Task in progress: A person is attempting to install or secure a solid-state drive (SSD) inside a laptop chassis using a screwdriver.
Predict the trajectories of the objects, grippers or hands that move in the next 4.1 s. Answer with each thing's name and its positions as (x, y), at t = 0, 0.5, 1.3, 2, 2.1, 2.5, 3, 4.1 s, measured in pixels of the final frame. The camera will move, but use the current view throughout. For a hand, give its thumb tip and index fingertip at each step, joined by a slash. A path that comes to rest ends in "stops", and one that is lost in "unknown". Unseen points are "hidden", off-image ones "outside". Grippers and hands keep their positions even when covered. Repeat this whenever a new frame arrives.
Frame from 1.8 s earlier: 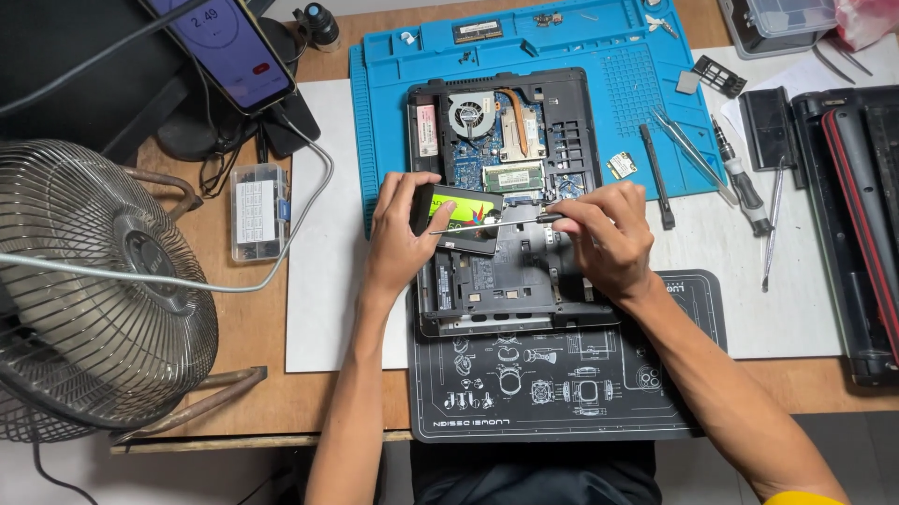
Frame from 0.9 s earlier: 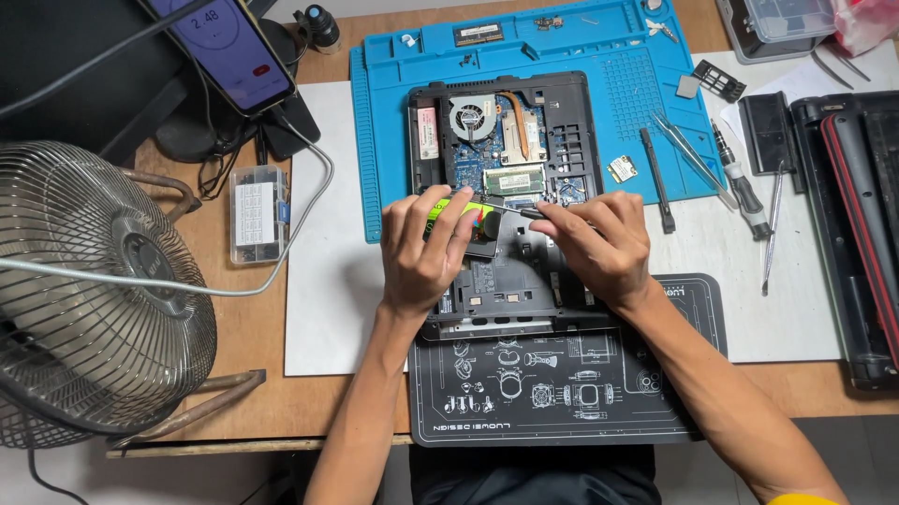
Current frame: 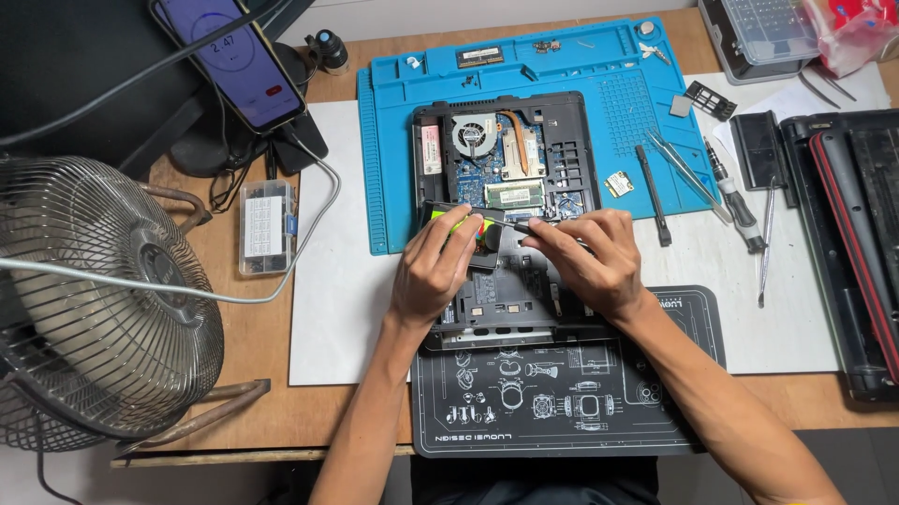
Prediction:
black SSD with green label: (465, 236) (465, 236) (465, 236) (465, 236) (465, 236) (461, 237) (453, 234) (393, 219)
long thin screwdriver: (523, 227) (519, 231) (522, 228) (521, 229) (521, 229) (531, 197) (534, 196) (517, 209)
left hand: (475, 228)/(483, 218) (467, 223)/(474, 223) (424, 201)/(425, 206) (424, 205)/(425, 212) (425, 206)/(425, 209) (429, 216)/(400, 189) (438, 236)/(414, 177) (400, 206)/(396, 188)
right hand: (533, 230)/(533, 221) (530, 232)/(531, 224) (538, 231)/(537, 222) (538, 234)/(539, 223) (540, 232)/(540, 223) (566, 215)/(564, 201) (567, 214)/(570, 198) (558, 212)/(550, 204)

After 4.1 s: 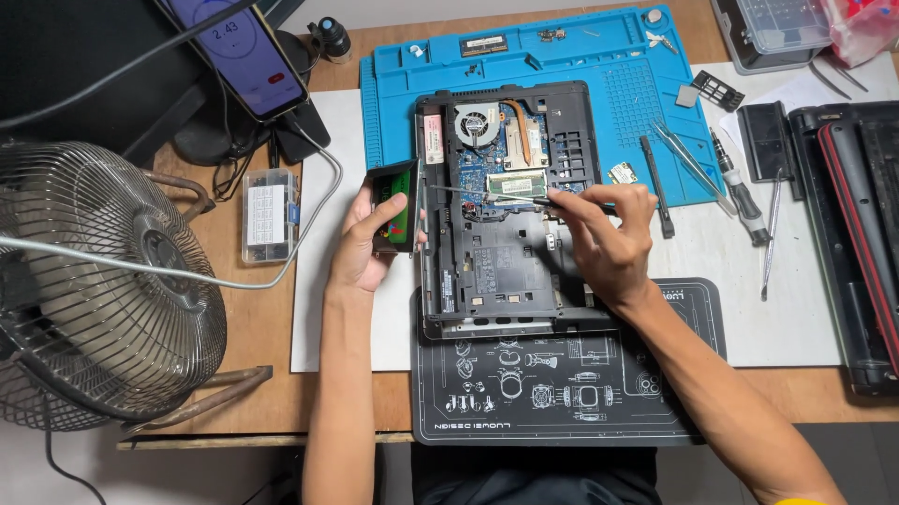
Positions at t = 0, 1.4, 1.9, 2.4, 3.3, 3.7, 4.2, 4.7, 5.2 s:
black SSD with green label: (395, 208) (400, 216) (400, 216) (398, 220) (399, 234) (393, 244) stops
left hand: (403, 195)/(398, 178) (411, 208)/(393, 173) (419, 212)/(399, 173) (420, 216)/(399, 178) (430, 223)/(419, 203) (436, 228)/(409, 222) (434, 229)/(408, 225) (441, 229)/(416, 222) (440, 230)/(416, 221)
right hand: (561, 202)/(553, 194) (540, 209)/(542, 197) (535, 213)/(542, 195) (542, 208)/(545, 194) (549, 210)/(543, 208) (542, 214)/(541, 213) (535, 216)/(535, 211) stops

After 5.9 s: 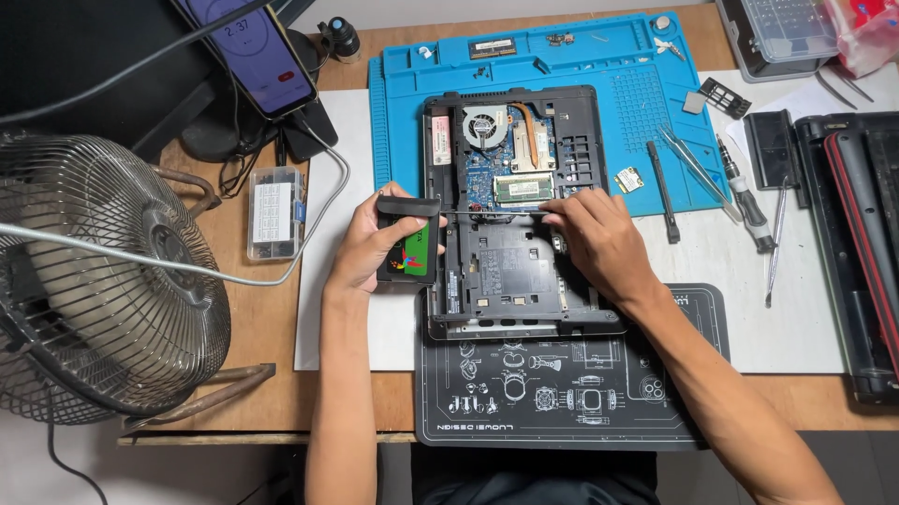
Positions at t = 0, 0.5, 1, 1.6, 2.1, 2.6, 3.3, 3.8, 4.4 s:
black SSD with green label: (407, 240) (411, 239) (410, 240) (411, 240) (410, 241) (416, 234) (416, 218) (489, 235) (581, 274)
long thin screwdriver: (527, 212) (529, 215) (528, 216) (530, 215) (529, 216) (528, 211) (541, 217) (512, 321) (589, 355)
left hand: (449, 230)/(426, 222) (451, 230)/(431, 222) (451, 232)/(431, 224) (451, 226)/(431, 218) (453, 227)/(432, 219) (454, 216)/(433, 212) (410, 191)/(404, 175) (485, 201)/(473, 177) (577, 246)/(577, 227)
right hand: (548, 215)/(547, 212) (538, 224)/(545, 207) (545, 217)/(548, 206) (550, 217)/(550, 213) (550, 218)/(547, 214) (558, 214)/(539, 210) (544, 229)/(548, 220) (522, 293)/(502, 271) (604, 322)/(599, 321)

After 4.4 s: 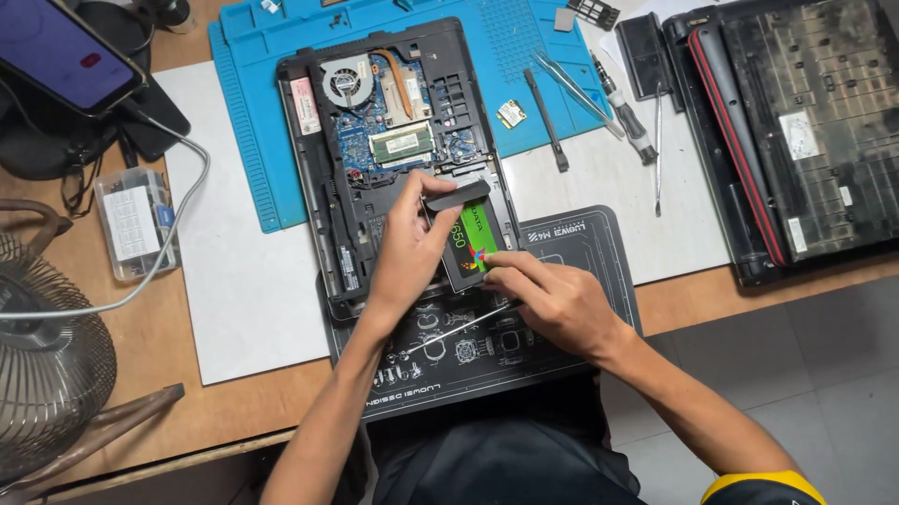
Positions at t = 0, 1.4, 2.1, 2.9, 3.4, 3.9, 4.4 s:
long thin screwdriver: (492, 314) (480, 293) (477, 296) (487, 193) (478, 170) (478, 170) (475, 162)
left hand: (456, 208)/(453, 188) (466, 189)/(460, 188) (467, 186)/(463, 185) (454, 231)/(464, 215) (490, 258)/(473, 259) (488, 256)/(486, 245) (488, 252)/(486, 246)
right hand: (500, 278)/(495, 279) (510, 265)/(494, 264) (506, 273)/(492, 266) (488, 201)/(486, 188) (478, 185)/(481, 175) (476, 181)/(482, 173) (471, 178)/(482, 170)

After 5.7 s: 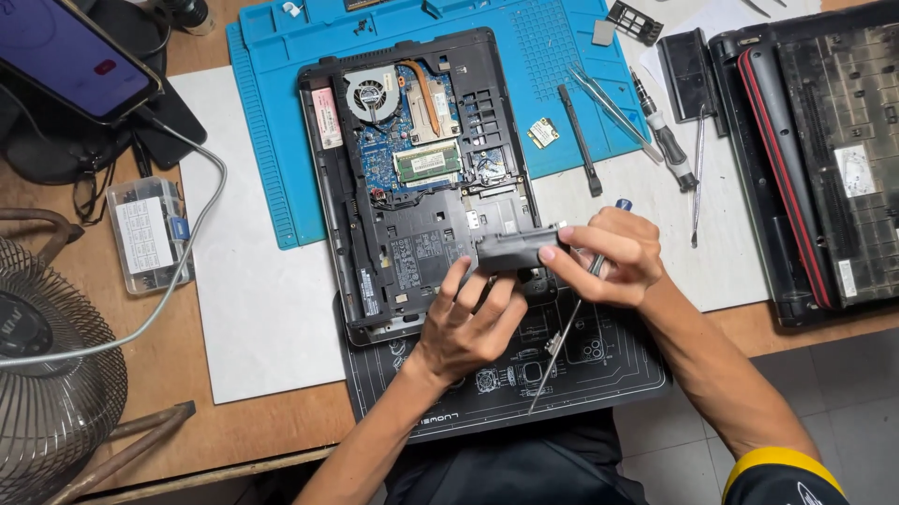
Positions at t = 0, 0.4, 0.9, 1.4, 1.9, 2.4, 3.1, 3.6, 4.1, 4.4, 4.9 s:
black SSD with green label: (517, 252) (511, 244) (507, 231) (503, 235) stops
long thin screwdriver: (579, 304) (542, 241) (544, 232) (538, 231) (536, 229) (539, 229) (533, 220) (528, 212) (530, 210) (538, 204) (477, 74)
left hand: (514, 288)/(511, 294) (520, 283)/(518, 285) (516, 275)/(519, 280) (518, 274)/(518, 277) (515, 276)/(516, 267) (508, 282)/(523, 267) (505, 287)/(536, 271) (515, 275)/(522, 260) (529, 280)/(512, 261) (526, 275)/(533, 257) (533, 288)/(505, 260)
right hand: (562, 241)/(539, 257) (521, 193)/(515, 199) (523, 178)/(519, 184) (514, 182)/(514, 188) (511, 187)/(513, 189) (513, 187)/(512, 192) (507, 193)/(508, 192) (508, 186)/(511, 182) (508, 188)/(513, 183) (506, 193)/(514, 179) (481, 70)/(486, 58)

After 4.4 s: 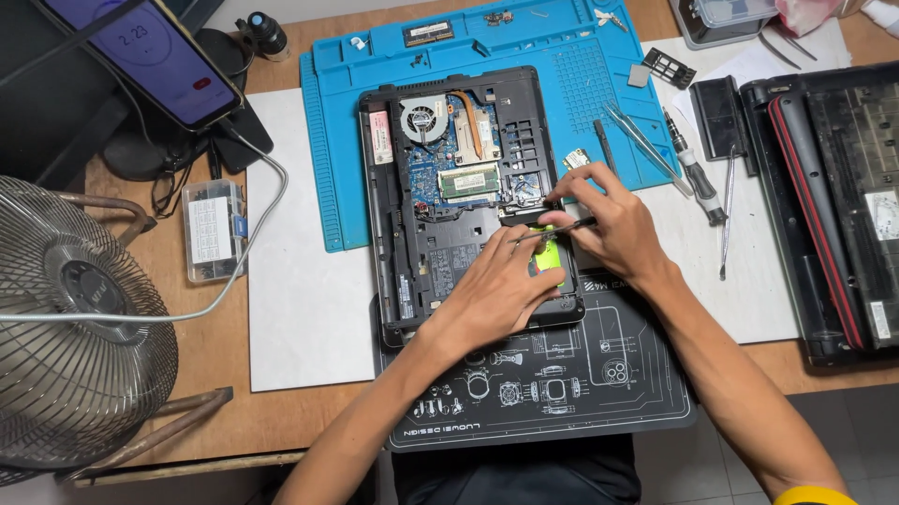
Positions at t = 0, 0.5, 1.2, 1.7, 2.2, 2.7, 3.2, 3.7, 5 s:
long thin screwdriver: (573, 226) (524, 106) (501, 86) (504, 89) (522, 112) (529, 198) (529, 203) (533, 206) (538, 205)
left hand: (558, 292)/(565, 275) (564, 304)/(538, 277) (554, 296)/(551, 289) (545, 287)/(548, 285) (545, 263)/(521, 246) (461, 202)/(467, 177) (478, 220)/(483, 202) (477, 218)/(480, 202) (465, 213)/(471, 198)
right hand: (543, 214)/(551, 201) (529, 102)/(533, 92) (503, 81)/(506, 73) (500, 81)/(506, 69) (510, 113)/(547, 89) (536, 199)/(527, 189) (542, 201)/(531, 197) (540, 203)/(532, 199) (545, 200)/(542, 195)

